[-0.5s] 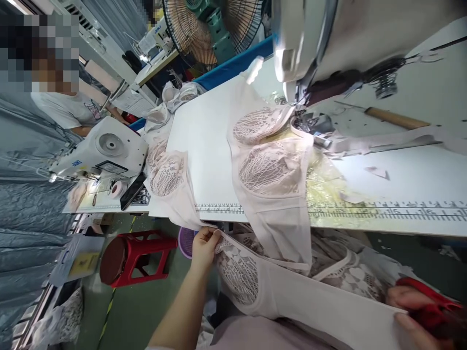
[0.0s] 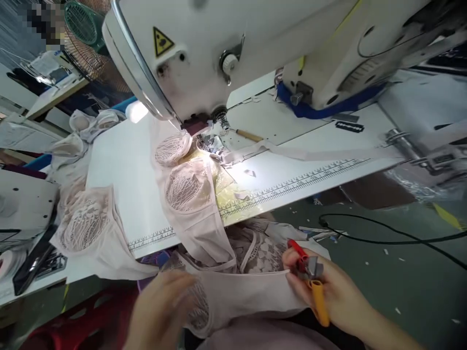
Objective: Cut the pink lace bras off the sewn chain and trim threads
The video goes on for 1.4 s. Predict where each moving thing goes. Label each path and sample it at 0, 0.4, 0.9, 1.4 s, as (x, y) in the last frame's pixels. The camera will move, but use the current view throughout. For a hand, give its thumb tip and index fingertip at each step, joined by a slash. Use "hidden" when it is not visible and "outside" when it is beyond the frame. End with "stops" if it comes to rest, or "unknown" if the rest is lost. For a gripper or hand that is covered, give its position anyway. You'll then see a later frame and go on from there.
pink lace bra: (230, 297) (226, 286) (215, 289) (206, 292)
scissors with orange and red handles: (312, 277) (315, 284) (300, 288) (292, 284)
left hand: (188, 295)/(197, 283) (288, 283)/(286, 288) (276, 278)/(262, 284) (270, 272)/(258, 278)
right hand: (284, 273)/(287, 268) (286, 276)/(289, 273) (298, 317)/(301, 299) (291, 307)/(298, 299)

